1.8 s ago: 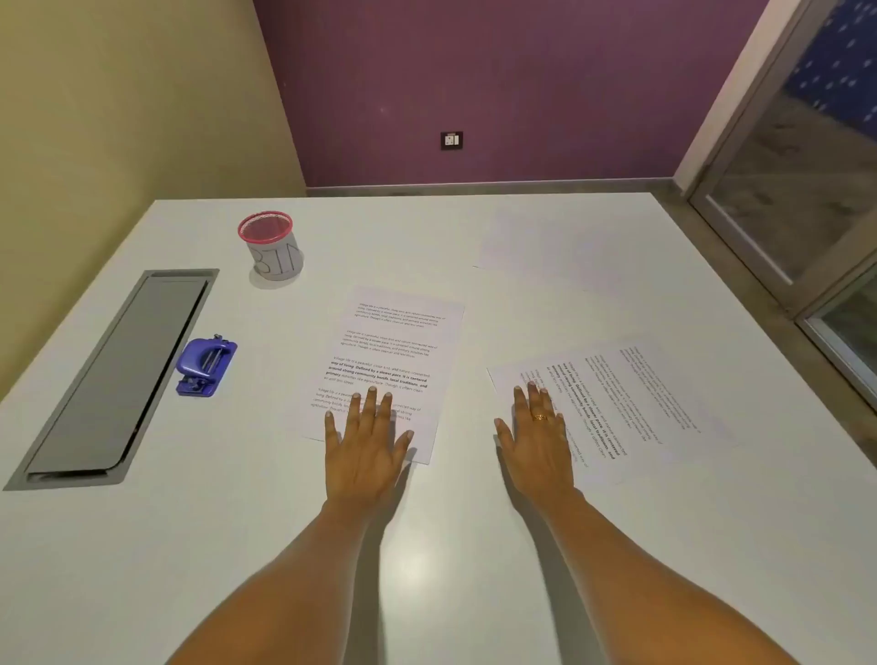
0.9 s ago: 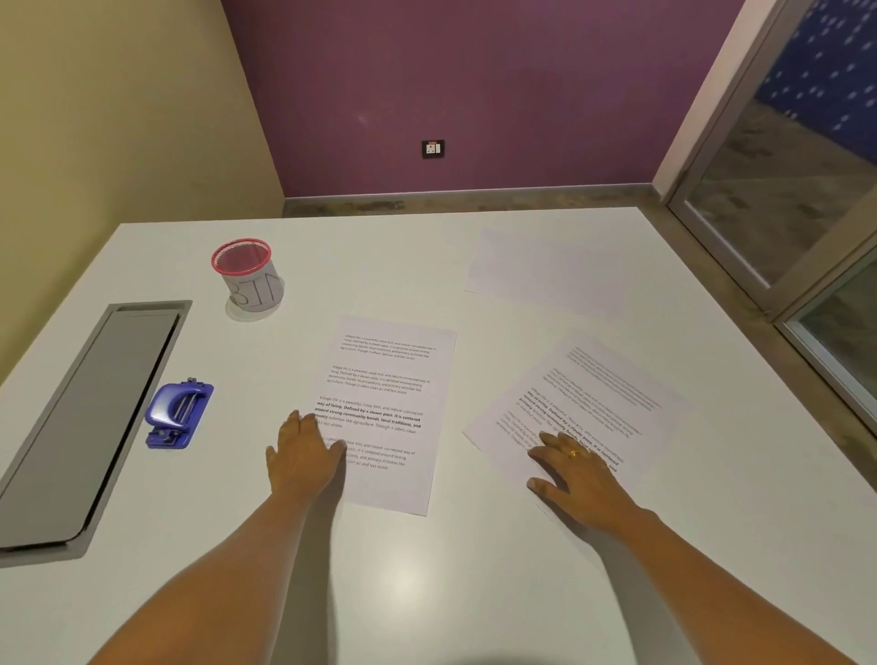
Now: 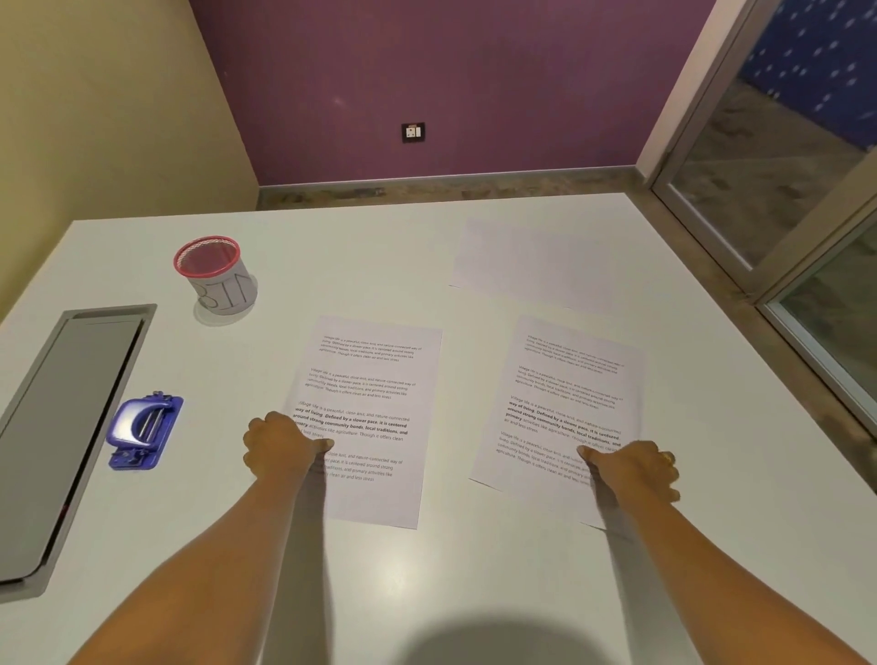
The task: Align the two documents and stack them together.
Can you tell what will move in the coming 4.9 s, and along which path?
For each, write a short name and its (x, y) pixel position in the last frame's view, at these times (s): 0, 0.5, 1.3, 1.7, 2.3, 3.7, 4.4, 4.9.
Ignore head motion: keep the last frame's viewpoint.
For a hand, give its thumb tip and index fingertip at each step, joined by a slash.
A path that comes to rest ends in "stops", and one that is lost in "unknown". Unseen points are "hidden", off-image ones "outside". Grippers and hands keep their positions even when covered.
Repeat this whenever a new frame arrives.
printed paper sheet: (363, 415) (369, 415) (375, 404) (340, 409) hidden hidden hidden hidden
printed paper sheet: (563, 417) (560, 415) (531, 365) (469, 343) (440, 413) (389, 367) (374, 363) (372, 395)
printed paper sheet: (534, 265) (534, 265) (534, 265) (534, 265) (534, 265) (534, 265) (537, 264) (545, 303)
left hand: (333, 443)/(278, 434) (332, 447)/(294, 432) (322, 440)/(316, 422) (330, 432)/(336, 412) (346, 419)/(369, 418) (343, 390)/(322, 362) (330, 389)/(311, 363) (322, 427)/(297, 398)
right hand: (578, 449)/(633, 464) (579, 448)/(618, 441) (583, 382)/(594, 362) (544, 358)/(548, 342) (509, 415)/(516, 399) (529, 307)/(530, 283) (541, 305)/(530, 311) (541, 344)/(530, 348)

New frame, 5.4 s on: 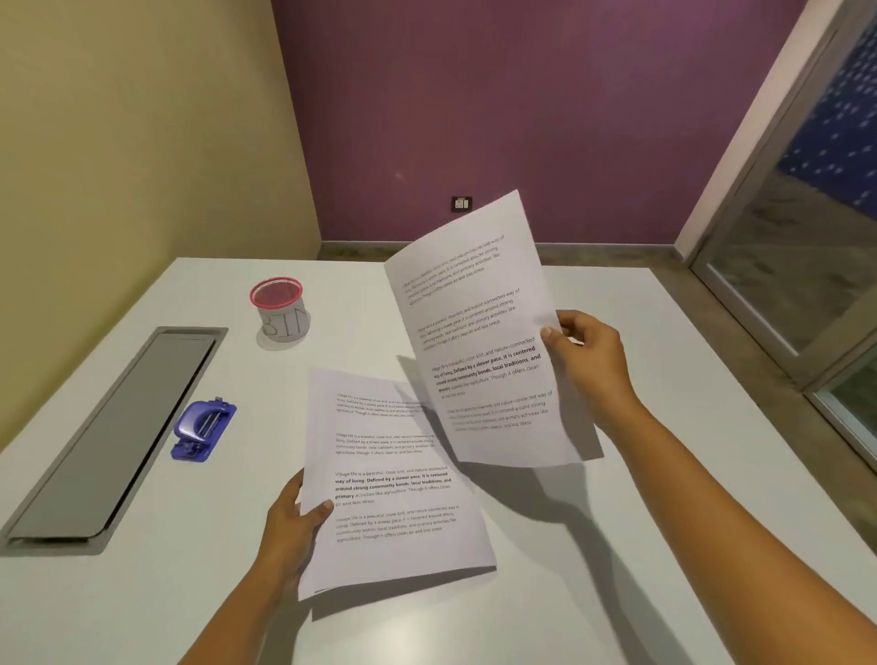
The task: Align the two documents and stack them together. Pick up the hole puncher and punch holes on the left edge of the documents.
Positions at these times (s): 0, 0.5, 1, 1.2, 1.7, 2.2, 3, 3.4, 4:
printed paper sheet: (388, 480) (366, 498) (344, 500) hidden hidden hidden hidden hidden hidden
printed paper sheet: (486, 343) (486, 487) (432, 495) (415, 495) (416, 494) (438, 424) (437, 416) stops
left hand: (331, 504)/(321, 468) (329, 525)/(324, 490) (337, 516)/(342, 490) (342, 501)/(353, 487) (361, 507)/(359, 479) (368, 445)/(375, 409) (387, 425)/(389, 406) stops
right hand: (546, 327)/(538, 318) (551, 466)/(543, 459) (517, 484)/(505, 465) (499, 485)/(486, 462) (483, 483)/(475, 462) (493, 440)/(487, 438) (485, 415)/(487, 399) (481, 412)/(488, 395) (485, 413)/(494, 390)

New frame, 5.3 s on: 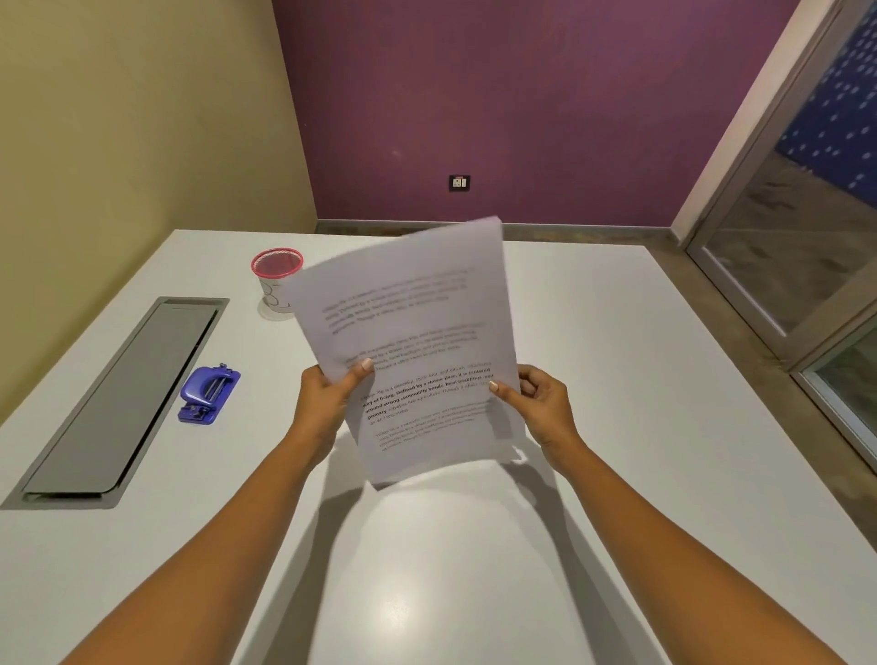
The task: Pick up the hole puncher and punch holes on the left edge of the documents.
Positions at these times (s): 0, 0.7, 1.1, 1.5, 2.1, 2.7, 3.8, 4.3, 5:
printed paper sheet: (415, 354) (420, 334) (418, 361) (432, 387) (434, 385) (438, 386) (415, 366) (450, 327) (443, 321)
left hand: (371, 359)/(369, 348) (326, 353)/(312, 328) (335, 378)/(330, 357) (348, 388)/(348, 375) (350, 389)/(351, 374) (352, 381)/(354, 370) (344, 376)/(346, 367) (362, 391)/(357, 370) (383, 356)/(386, 337)
right hand: (490, 383)/(497, 369) (512, 385)/(513, 373) (516, 365)/(514, 353) (520, 385)/(524, 372) (518, 390)/(520, 376) (523, 384)/(525, 373) (503, 417)/(508, 437) (496, 373)/(494, 360) (501, 357)/(497, 343)

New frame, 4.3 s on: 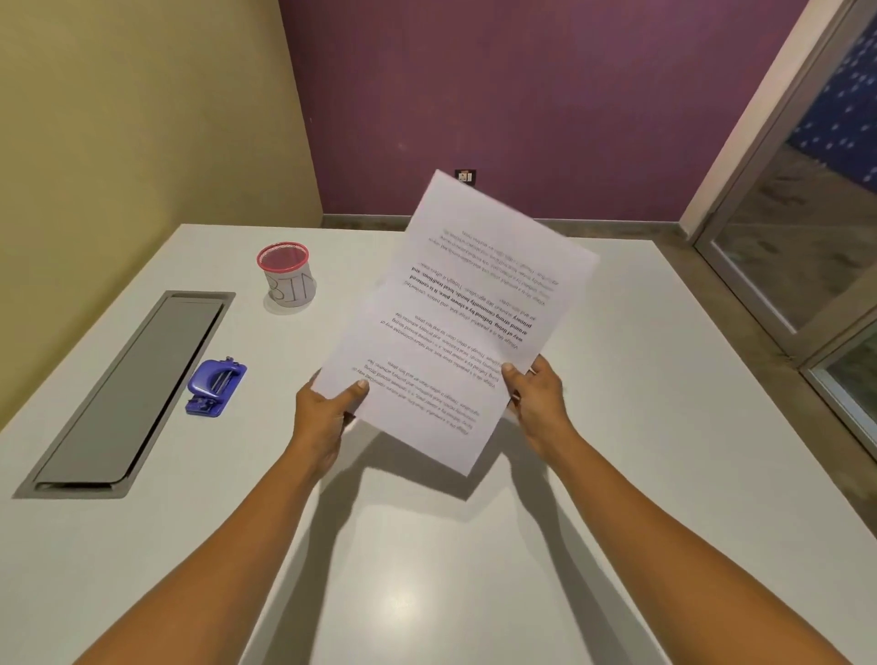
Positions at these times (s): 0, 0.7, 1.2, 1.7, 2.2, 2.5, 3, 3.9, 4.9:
printed paper sheet: (455, 321) (448, 315) (450, 353) (451, 357) (449, 357) (453, 360) (457, 363) (424, 337) (431, 393)
left hand: (367, 385)/(362, 363) (389, 350)/(391, 331) (388, 344)/(394, 331) (392, 360)/(399, 347) (393, 354)/(396, 344) (398, 362)/(401, 346) (402, 364)/(409, 354) (339, 356)/(327, 341) (351, 391)/(346, 373)
right hand: (501, 368)/(499, 354) (506, 352)/(502, 337) (508, 351)/(508, 337) (506, 362)/(504, 347) (508, 359)/(508, 346) (505, 363)/(507, 346) (504, 374)/(508, 357) (516, 388)/(516, 374) (527, 393)/(525, 377)

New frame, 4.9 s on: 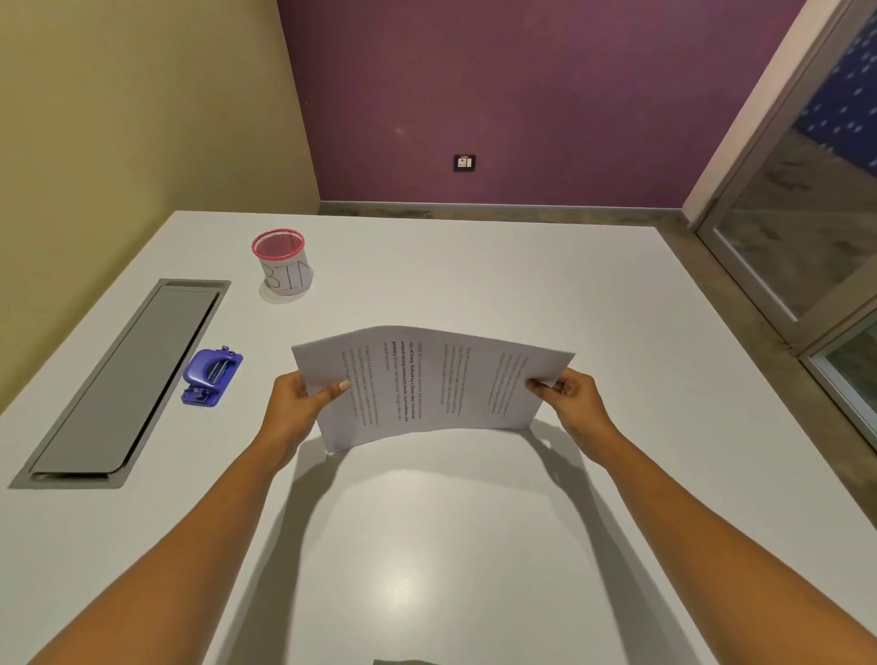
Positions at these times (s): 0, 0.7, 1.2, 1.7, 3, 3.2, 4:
printed paper sheet: (429, 383) (397, 365) (406, 364) (422, 370) (409, 368) (414, 369) (422, 376)
blue hole puncher: (211, 374) (211, 374) (211, 374) (211, 374) (223, 373) (237, 372) (322, 367)
left hand: (347, 381)/(342, 363) (330, 374)/(329, 362) (348, 397)/(340, 391) (299, 393)/(292, 382) (227, 364)/(210, 369) (242, 364)/(224, 367) (317, 361)/(312, 365)
right hand: (526, 382)/(524, 366) (520, 414)/(518, 410) (469, 399)/(473, 413) (477, 386)/(473, 377) (463, 375)/(462, 360) (470, 376)/(469, 361) (481, 378)/(484, 364)

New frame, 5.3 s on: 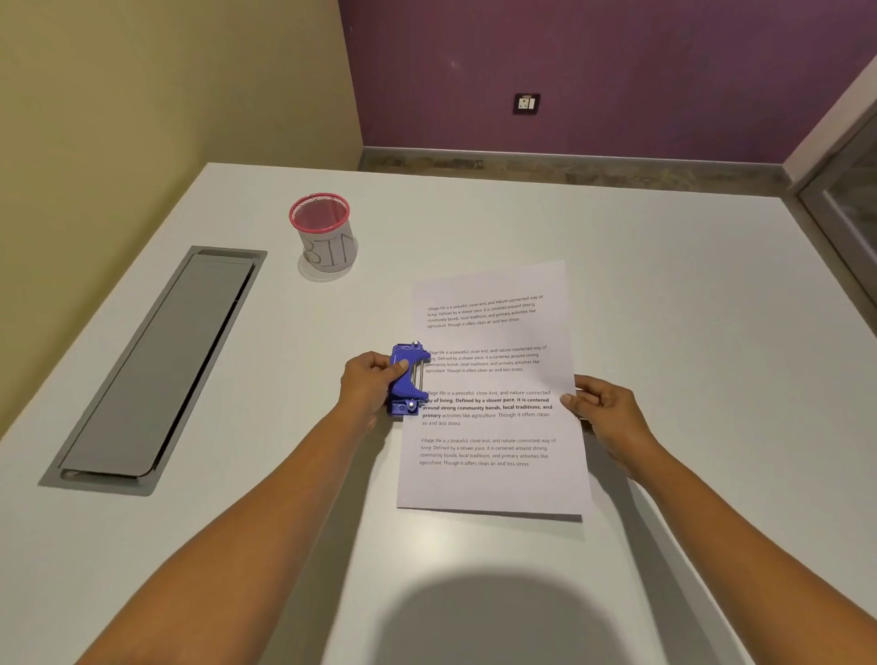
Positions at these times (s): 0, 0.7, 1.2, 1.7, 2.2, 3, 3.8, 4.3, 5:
left hand: (404, 364)/(396, 370) (413, 356)/(402, 367) (408, 347)/(385, 348) (396, 341)/(390, 349) (390, 326)/(384, 334) (406, 326)/(402, 321) (404, 328)/(396, 319) stops
right hand: (562, 400)/(556, 382) (555, 406)/(547, 388) (552, 396)/(561, 392) (565, 388)/(567, 382) (552, 360)/(547, 348) (487, 366)/(508, 337) stops

